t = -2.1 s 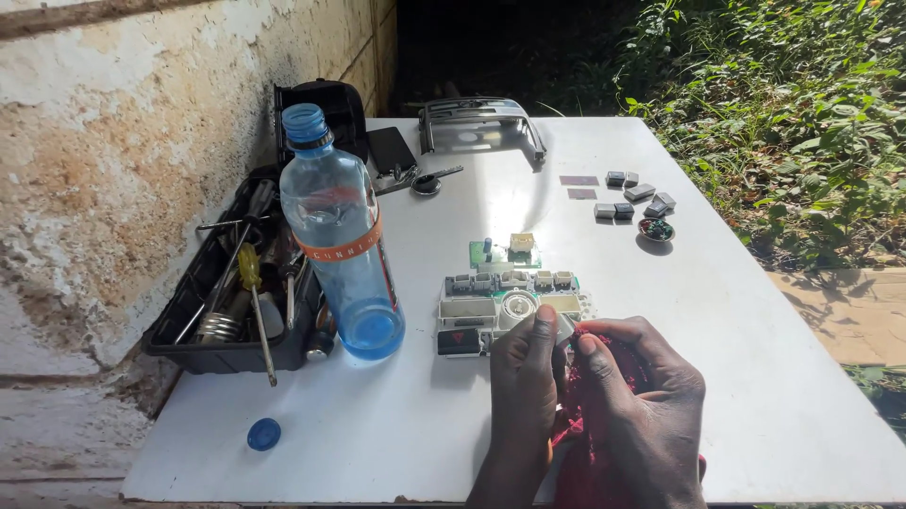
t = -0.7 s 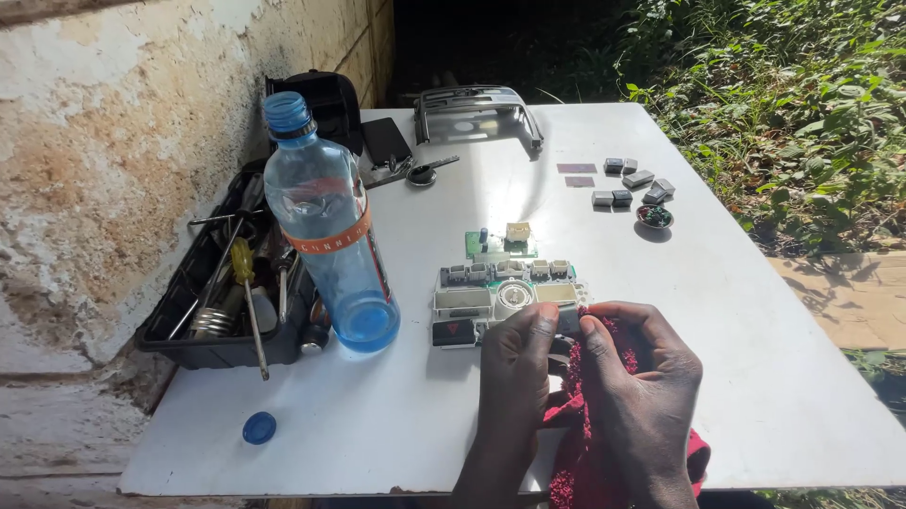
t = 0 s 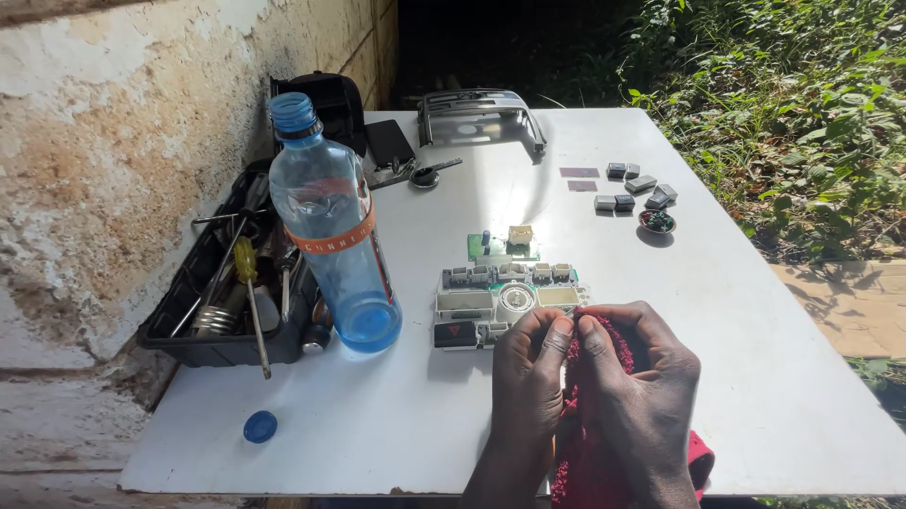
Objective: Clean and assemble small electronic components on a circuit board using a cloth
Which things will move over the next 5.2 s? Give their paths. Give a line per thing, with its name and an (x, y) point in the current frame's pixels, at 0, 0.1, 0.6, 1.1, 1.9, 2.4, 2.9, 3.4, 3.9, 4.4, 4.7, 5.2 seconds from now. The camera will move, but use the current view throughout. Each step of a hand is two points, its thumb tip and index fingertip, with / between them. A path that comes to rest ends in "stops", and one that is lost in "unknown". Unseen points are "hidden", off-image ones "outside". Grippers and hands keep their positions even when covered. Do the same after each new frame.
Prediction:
small grey button cap: (573, 322) (573, 322) (575, 323) (579, 324) hidden hidden hidden hidden (548, 311) (565, 314) (571, 316) (585, 319)
left hand: (568, 320)/(577, 336) (571, 318)/(580, 334) (557, 311)/(571, 323) (569, 316)/(580, 302) (552, 309)/(566, 323) (558, 317)/(558, 329) (564, 321)/(566, 329) (568, 321)/(571, 336) (531, 297)/(560, 326) (555, 313)/(568, 323) (544, 310)/(560, 318) (569, 317)/(585, 316)
right hand: (581, 321)/(579, 316) (592, 314)/(587, 309) (591, 333)/(580, 321) (573, 341)/(575, 323) (573, 329)/(575, 314) (567, 329)/(564, 330) (570, 324)/(572, 325) (567, 323)/(577, 330) (582, 318)/(583, 317) (583, 306)/(576, 310) (563, 313)/(558, 310) (595, 295)/(587, 296)

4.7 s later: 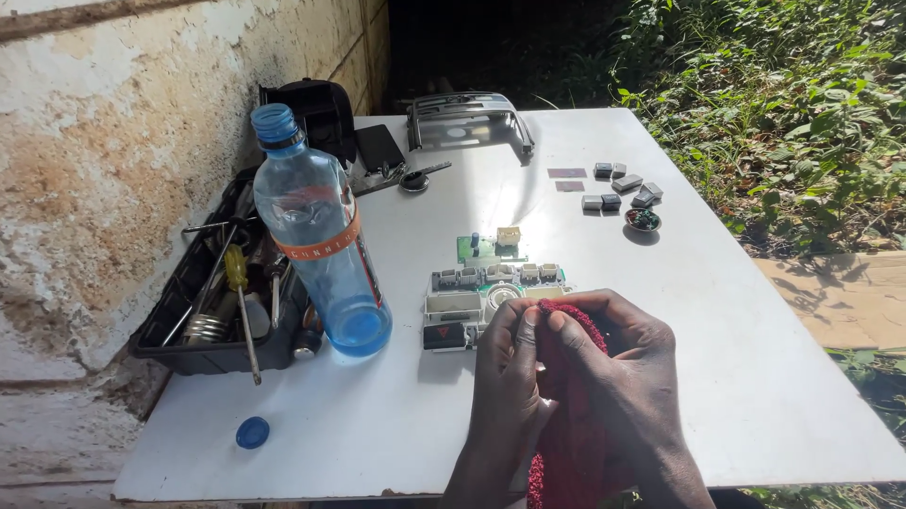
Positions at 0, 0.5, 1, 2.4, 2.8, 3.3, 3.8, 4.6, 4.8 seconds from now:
red cloth: (569, 417) (569, 418) (565, 412) (576, 346) (577, 349) (575, 346) (578, 343) (562, 399) (552, 405)
small grey button cap: (557, 315) (570, 317) (545, 302) (590, 177) stops
small grey button cap: (619, 170) (619, 170) (619, 170) (619, 170) (619, 170) (619, 170) (618, 161) (520, 291) (506, 295)
left hand: (532, 310)/(548, 318) (554, 316)/(570, 315) (544, 305)/(556, 318) (551, 316)/(567, 319) (550, 319)/(567, 322) (548, 317)/(565, 322) (555, 318)/(566, 324) (515, 325)/(524, 309) (513, 308)/(547, 301)
right hand: (549, 313)/(544, 310) (580, 295)/(573, 295) (542, 342)/(539, 292) (607, 186)/(602, 176) (636, 158)/(629, 149) (631, 167)/(635, 161) (618, 168)/(621, 159) (527, 309)/(510, 277) (525, 328)/(523, 262)

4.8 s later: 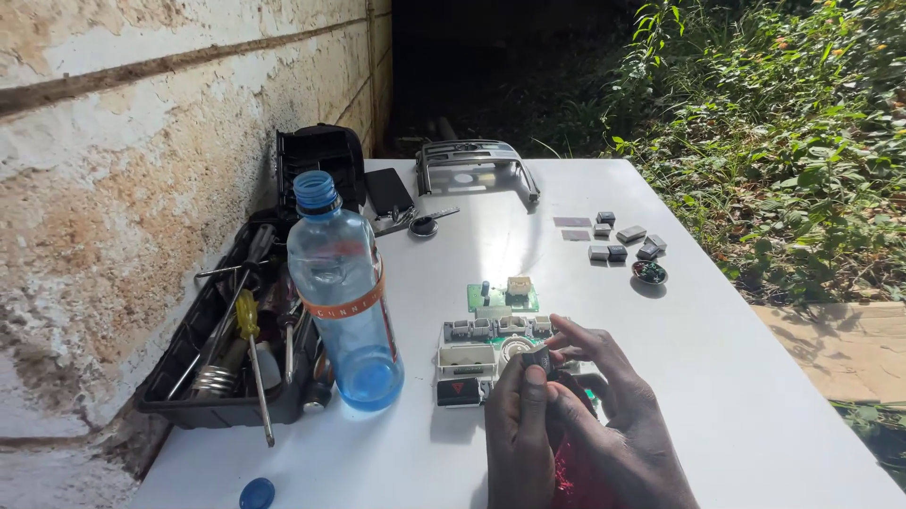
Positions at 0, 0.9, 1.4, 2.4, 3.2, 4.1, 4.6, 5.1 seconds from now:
red cloth: (578, 472) (581, 464) (585, 472) (581, 474) (587, 465) (581, 472) (582, 492) (585, 477)
small grey button cap: (537, 359) (551, 358) (554, 362) (559, 370) (563, 371) (553, 369) stops
left hand: (536, 367)/(569, 359) (553, 372)/(551, 319) (552, 382)/(564, 348) (547, 386)/(561, 379) (554, 383)/(562, 377) (550, 378)/(550, 368) (544, 384)/(556, 374) (558, 376)/(557, 363)
right hand: (548, 387)/(546, 319) (563, 360)/(556, 349) (567, 360)/(555, 353) (572, 374)/(566, 362) (582, 366)/(573, 364) (569, 366)/(558, 364) (551, 380)/(543, 377) (566, 372)/(567, 365)

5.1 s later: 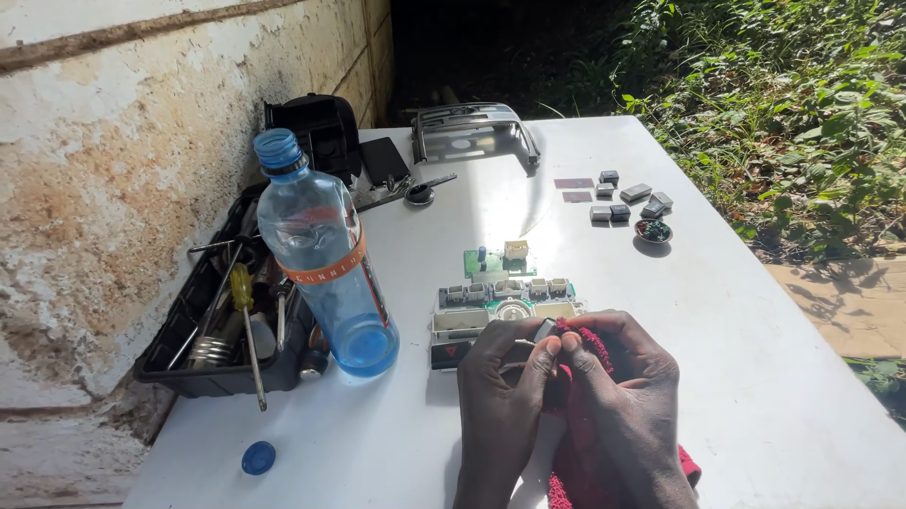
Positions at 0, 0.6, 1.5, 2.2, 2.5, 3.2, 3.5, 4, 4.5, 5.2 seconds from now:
red cloth: (580, 438) (570, 438) (575, 431) (570, 431) (573, 430) (567, 430) (583, 422) (579, 445) (576, 375) (568, 340)
small grey button cap: (545, 331) (555, 333) (545, 329) (552, 331) (557, 330) (551, 334) (572, 330) (534, 323) (630, 186) hidden
left hand: (554, 340)/(553, 327) (553, 337)/(558, 346) (540, 344)/(545, 341) (545, 346)/(551, 343) (551, 349)/(557, 329) (536, 359)/(557, 334) (562, 343)/(568, 334) (527, 321)/(552, 332) (557, 337)/(556, 305) (568, 344)/(567, 311)
right hand: (562, 335)/(563, 328) (569, 335)/(558, 328) (566, 315)/(557, 312) (570, 321)/(557, 321) (574, 323)/(565, 315) (565, 327)/(554, 328) (582, 303)/(574, 299) (544, 337)/(521, 308) (627, 203)/(619, 181) (598, 180)/(593, 166)

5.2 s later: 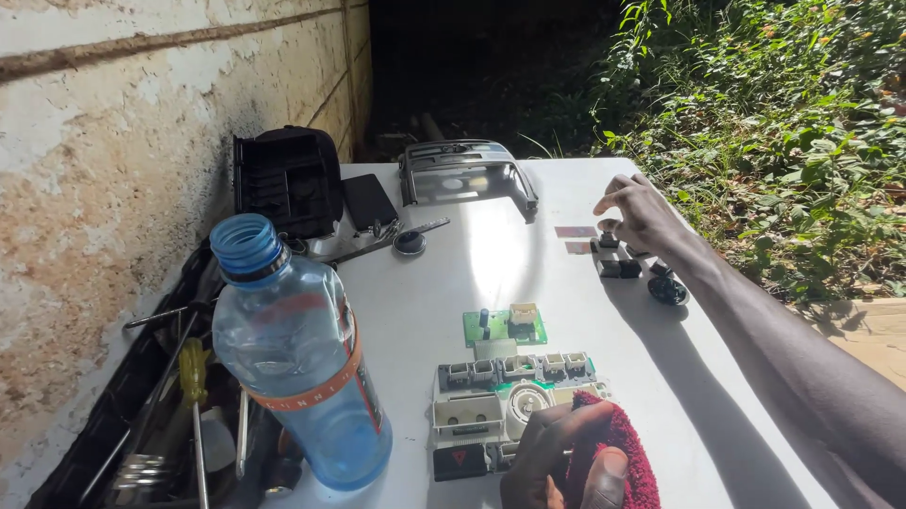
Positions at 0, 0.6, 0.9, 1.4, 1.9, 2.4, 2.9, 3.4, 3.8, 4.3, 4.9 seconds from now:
red cloth: (616, 450) (620, 455) (637, 494) outside outside outside outside outside outside outside outside
thin tinted rectangular film: (575, 232) (570, 205) (667, 307) (589, 462) (562, 443) (597, 443) (598, 443) (588, 435) (603, 425) (597, 444) (612, 437)
left hand: (616, 455)/(613, 411) (612, 443)/(617, 414) (575, 435)/(618, 414) (579, 444)/(616, 423) (533, 425)/(561, 391) (581, 441)/(624, 414) (566, 440)/(627, 433) (553, 433)/(611, 429) (556, 440)/(601, 433) (586, 442)/outside (581, 450)/(621, 418)
right hand: (603, 228)/(597, 213) (582, 208)/(583, 203) (685, 321)/(685, 297) (609, 468)/(590, 426) (672, 460)/(632, 404) (626, 444)/(607, 428) (622, 438)/(614, 424) (623, 414)/(611, 407) (599, 484)/(575, 462) (627, 424)/(608, 422) (682, 400)/(663, 397)

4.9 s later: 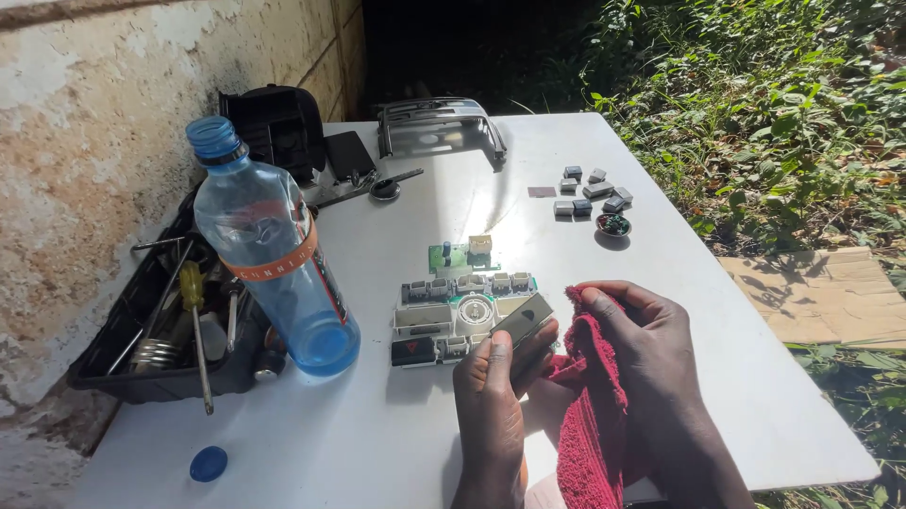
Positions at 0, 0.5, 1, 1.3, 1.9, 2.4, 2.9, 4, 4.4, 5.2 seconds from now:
red cloth: (592, 410) (582, 415) (552, 406) (533, 405) (625, 438) (634, 439) (538, 407) (539, 412) (547, 435) (541, 423)
thin tinted rectangular film: (522, 320) (534, 305) (500, 320) (503, 318) (506, 313) (515, 308) (507, 323) (513, 328) hidden hidden
left hand: (501, 334)/(539, 313) (499, 323)/(500, 310) (478, 328)/(517, 304) (496, 335)/(517, 313) (466, 323)/(525, 324) (498, 332)/(528, 331) (512, 336)/(537, 344) (536, 358)/(527, 316) (532, 336)/(542, 354) (517, 340)/(526, 324)
right hand: (581, 290)/(570, 291) (567, 310)/(569, 312) (554, 321)/(542, 311) (520, 322)/(516, 308) (490, 352)/(481, 332) (508, 339)/(501, 326) (531, 317)/(525, 315) (536, 306)/(527, 307) (521, 325)/(510, 327) (527, 315)/(526, 313)

